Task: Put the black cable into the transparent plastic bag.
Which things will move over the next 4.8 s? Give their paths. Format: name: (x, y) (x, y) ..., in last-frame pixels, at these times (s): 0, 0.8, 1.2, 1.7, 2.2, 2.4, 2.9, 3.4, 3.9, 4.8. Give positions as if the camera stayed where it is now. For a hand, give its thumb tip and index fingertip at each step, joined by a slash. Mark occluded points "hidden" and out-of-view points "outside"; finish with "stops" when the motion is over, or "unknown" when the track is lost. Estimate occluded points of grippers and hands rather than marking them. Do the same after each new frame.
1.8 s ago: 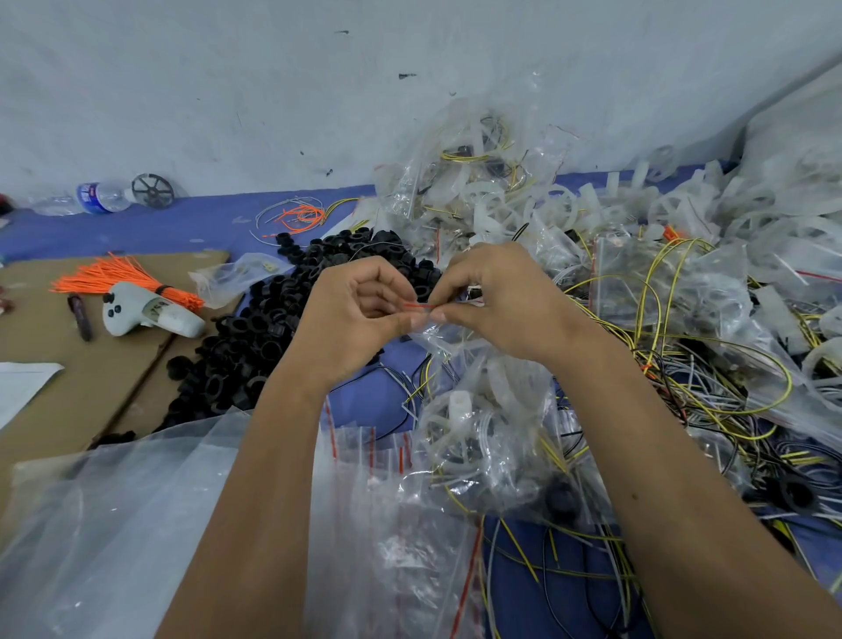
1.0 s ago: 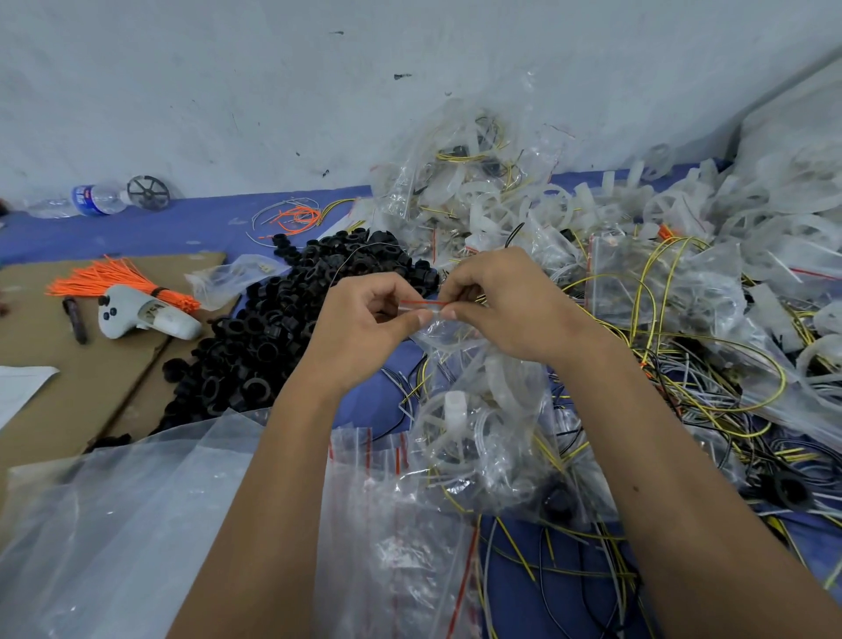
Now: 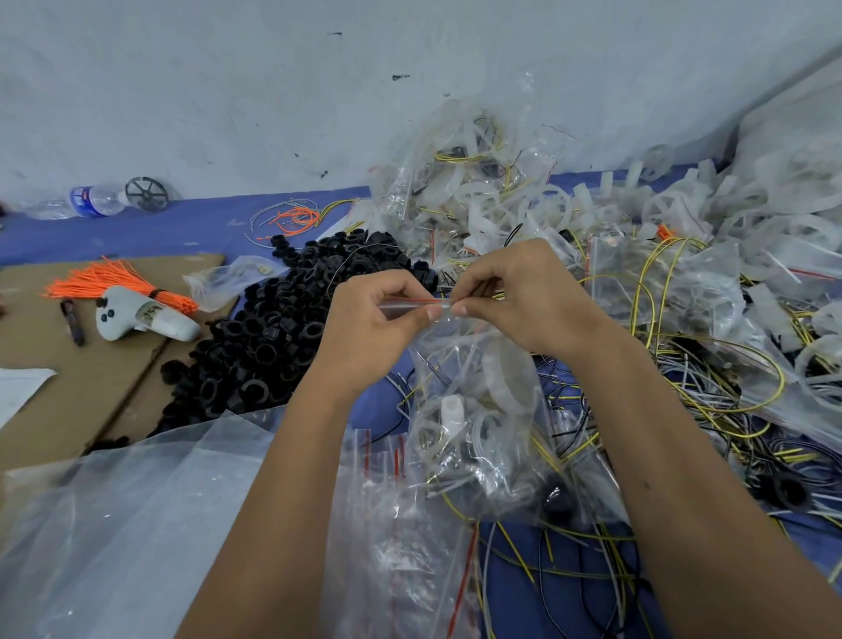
clear zip bag filled with white parts and cables: (476, 419) (473, 419) (474, 405) (443, 371) (413, 178) (404, 221) stops
clear zip bag with red seal: (397, 540) (397, 540) (397, 540) (397, 540) (397, 540) (397, 540) (397, 540) (367, 542) (408, 469) (378, 429)
left hand: (435, 312)/(434, 316) (426, 309)/(424, 313) (428, 305)/(421, 323) (416, 289)/(423, 297) (320, 250)/(359, 259) (308, 250)/(351, 259) (293, 243)/(337, 256) (329, 236)/(374, 269) (420, 333)/(401, 363) (479, 360)/(429, 378)
right hand: (455, 311)/(453, 308) (476, 305)/(476, 304) (487, 282)/(491, 284) (452, 354)/(436, 307) (442, 148)/(464, 149) (444, 195)/(455, 184) (364, 391)/(385, 406) (355, 427)/(353, 427) (414, 355)/(425, 359) (444, 333)/(449, 337)

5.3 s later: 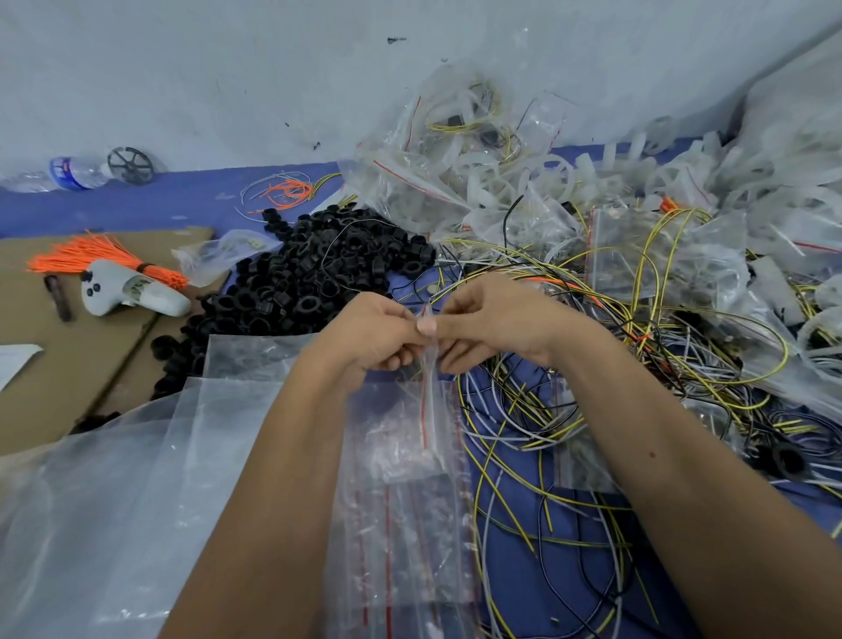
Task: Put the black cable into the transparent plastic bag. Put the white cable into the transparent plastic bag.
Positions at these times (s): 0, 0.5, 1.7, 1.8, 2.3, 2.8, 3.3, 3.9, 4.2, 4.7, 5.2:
clear zip bag with red seal: (362, 408) (365, 402) (342, 410) (340, 401) (351, 393) (372, 391) (369, 394) (356, 400) (357, 403) (375, 407) (389, 405)
black plastic ring cap: hidden hidden hidden hidden hidden hidden (445, 247) (513, 231) (437, 208) (417, 311) (397, 406)
left hand: (428, 337)/(421, 342) (450, 319)/(410, 334) (372, 300)/(339, 310) (375, 292)/(343, 307) (357, 274)/(353, 342) (441, 281)/(391, 311) (413, 308)/(403, 318) (401, 309)/(377, 314) (400, 295)/(384, 307) (426, 290)/(400, 302) (431, 286)/(402, 297)
right hand: (417, 325)/(433, 341) (434, 354)/(442, 340) (406, 393)/(388, 327) (407, 375)/(387, 328) (440, 293)/(430, 290) (420, 278)/(415, 266) (443, 259)/(440, 246) (505, 242)/(511, 233) (439, 215)/(432, 215) (410, 363)/(432, 365) (439, 339)/(435, 347)

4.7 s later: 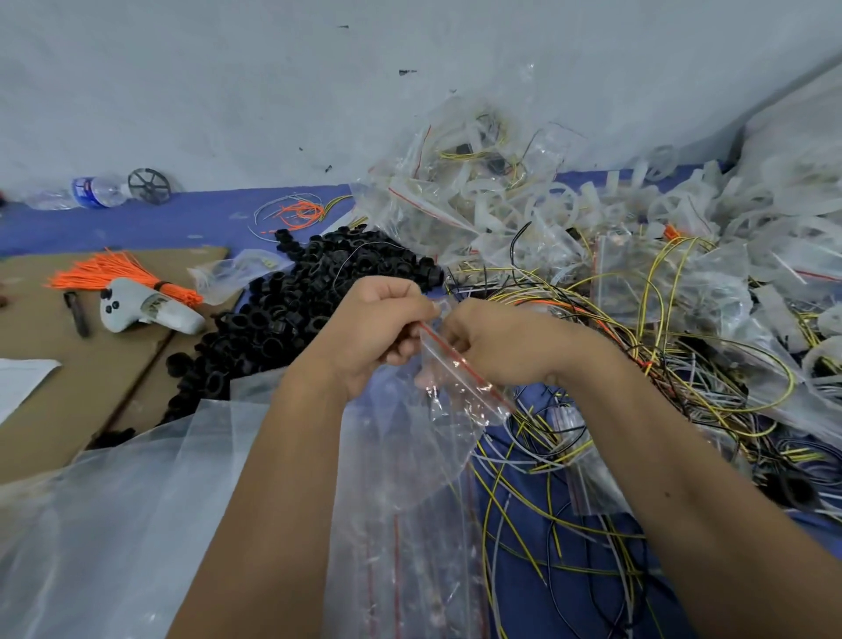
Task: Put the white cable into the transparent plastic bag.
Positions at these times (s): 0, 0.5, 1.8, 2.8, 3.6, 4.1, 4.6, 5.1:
clear zip bag with red seal: (384, 428) (399, 427) (423, 445) (409, 425) stops
black plastic ring cap: (428, 335) (408, 428) (421, 457) (409, 439) (392, 451) (395, 439) stops
small clear packet of metal parts: (592, 468) (592, 468) (592, 468) (543, 311) (518, 353) (465, 332) (504, 279) (545, 271)
left hand: (437, 314)/(412, 326) (442, 310)/(414, 322) (497, 374)/(472, 371) (459, 367)/(457, 368) (483, 329)/(487, 327) (434, 279)/(440, 284) (455, 285)/(437, 303) (504, 375)/(459, 370)
right hand: (420, 385)/(442, 388) (448, 362)/(445, 370) (595, 388)/(621, 395) (559, 289)/(562, 293) (556, 291)/(565, 305) (584, 303)/(599, 301) (513, 275)/(504, 285) (568, 253)/(565, 259)

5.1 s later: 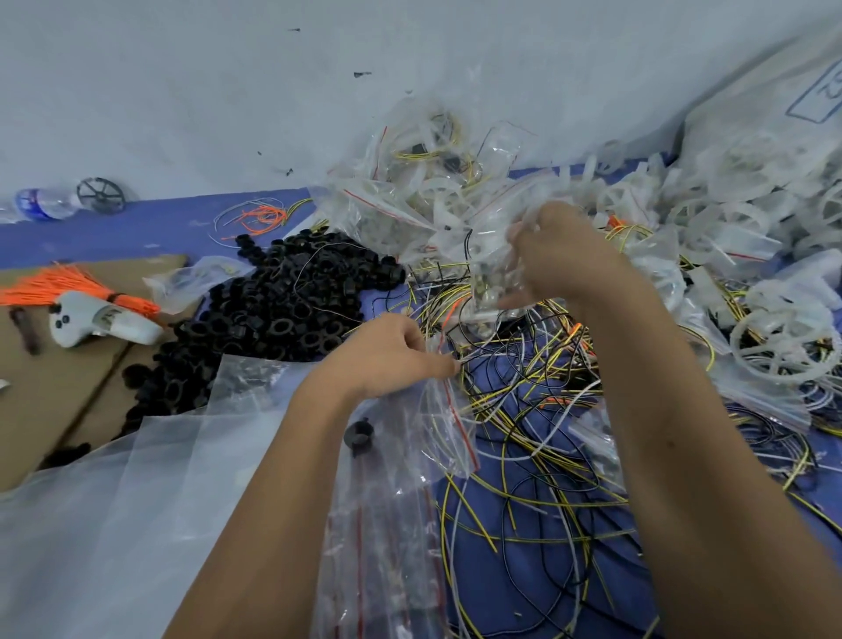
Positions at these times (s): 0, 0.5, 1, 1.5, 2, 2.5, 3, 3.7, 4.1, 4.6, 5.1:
clear zip bag with red seal: (368, 422) (360, 421) (363, 409) (372, 395) (367, 367) (368, 389) (376, 377) (404, 370) (425, 385) (397, 367) (397, 367)
black plastic ring cap: (358, 435) (367, 419) (365, 418) (365, 413) (340, 401) (326, 425) hidden hidden hidden (340, 412) (340, 412)
small clear packet of metal parts: (493, 264) (413, 319) (424, 329) (411, 380) (388, 379) (366, 410) hidden hidden hidden (435, 425) hidden
left hand: (461, 365)/(418, 363) (403, 313)/(406, 332) (392, 292)/(387, 324) (394, 272)/(385, 320) (406, 263)/(401, 308) (418, 261)/(403, 301) (417, 252)/(412, 291) (404, 250)/(405, 290) (431, 347)/(426, 364) (718, 261)/(696, 299) outside
right hand: (514, 245)/(512, 252) (421, 310)/(416, 317) (431, 328)/(423, 342) (421, 374)/(409, 384) (389, 353)/(394, 363) (396, 405)/(387, 380) (396, 397)/(389, 357) (448, 365)/(446, 350) (501, 316)/(495, 339) (703, 321)/(720, 337) outside

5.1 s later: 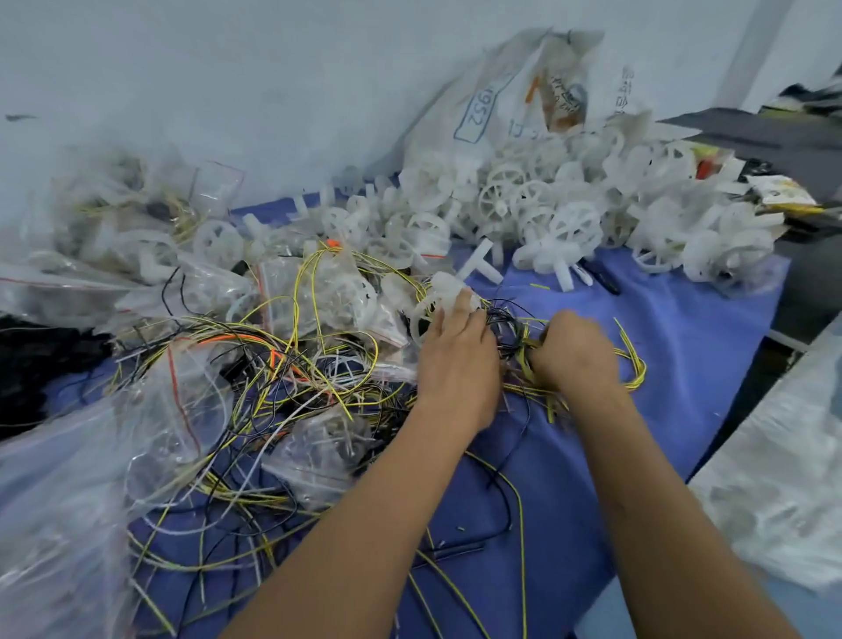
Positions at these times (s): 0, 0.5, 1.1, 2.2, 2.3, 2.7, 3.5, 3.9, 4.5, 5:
clear zip bag with red seal: (99, 461) (99, 461) (38, 493) (117, 467) (125, 458) (121, 454) (108, 454) (144, 450) (174, 450) (97, 470)
coiled yellow cable: (531, 358) (537, 338) (174, 271) (79, 462) (92, 448) (29, 462) (15, 493) (54, 479) (18, 499) (63, 464)
left hand: (496, 364)/(487, 322) (493, 344)/(484, 326) (160, 369)/(116, 352) (104, 324)/(86, 347) (113, 322)/(100, 346) (110, 321)/(106, 345) (110, 327)/(101, 353) (87, 317)/(86, 351) (140, 376)/(127, 415) (245, 297)/(239, 339)
right hand: (545, 357)/(552, 355) (549, 299)/(541, 319) (256, 224)/(221, 240) (162, 379)/(150, 399) (182, 368)/(169, 387) (113, 390)/(98, 406) (158, 435)/(141, 428) (168, 448)/(173, 454) (223, 400)/(217, 408) (314, 300)/(308, 314)

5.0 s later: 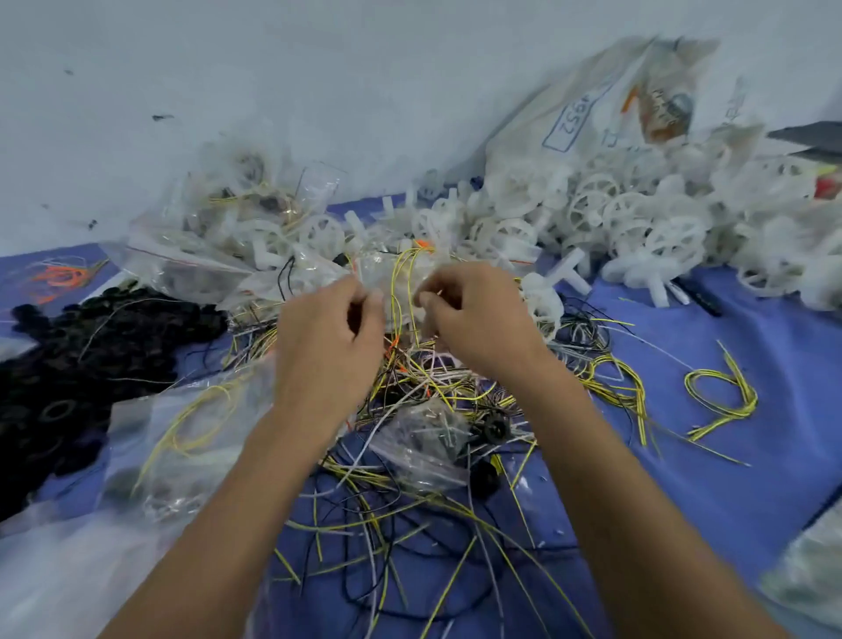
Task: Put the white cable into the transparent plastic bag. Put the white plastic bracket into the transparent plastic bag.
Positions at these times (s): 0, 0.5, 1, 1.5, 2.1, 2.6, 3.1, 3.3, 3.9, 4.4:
clear zip bag with red seal: (197, 441) (197, 441) (197, 441) (197, 441) (200, 445) (275, 431) (273, 428) (274, 431) (268, 429) (253, 437)
coiled yellow cable: (195, 424) (195, 424) (195, 424) (195, 424) (195, 424) (172, 441) (145, 461) (155, 455) (182, 439) (188, 432)
coiled black cable: (581, 332) (581, 332) (581, 332) (581, 329) (481, 278) (330, 317) (277, 424) (264, 442) (200, 454) (209, 447)
white plastic wheel bracket: (541, 306) (541, 306) (515, 293) (510, 293) (497, 298) (482, 304) stops
left hand: (375, 287)/(365, 325) (531, 371)/(536, 330) (497, 334)/(498, 310) (488, 327)/(487, 308) (346, 332)/(333, 305) (284, 354)/(278, 362) (289, 333)/(276, 345) (331, 339)/(316, 353) (146, 308)/(159, 349) (281, 310)/(282, 355)
right hand: (428, 295)/(421, 308) (558, 331)/(565, 322) (567, 333)/(600, 320) (571, 341)/(571, 340) (499, 269)/(497, 263) (356, 308)/(355, 306) (302, 391)/(299, 409) (298, 368)/(299, 386) (270, 440)/(245, 432) (337, 378)/(320, 391)

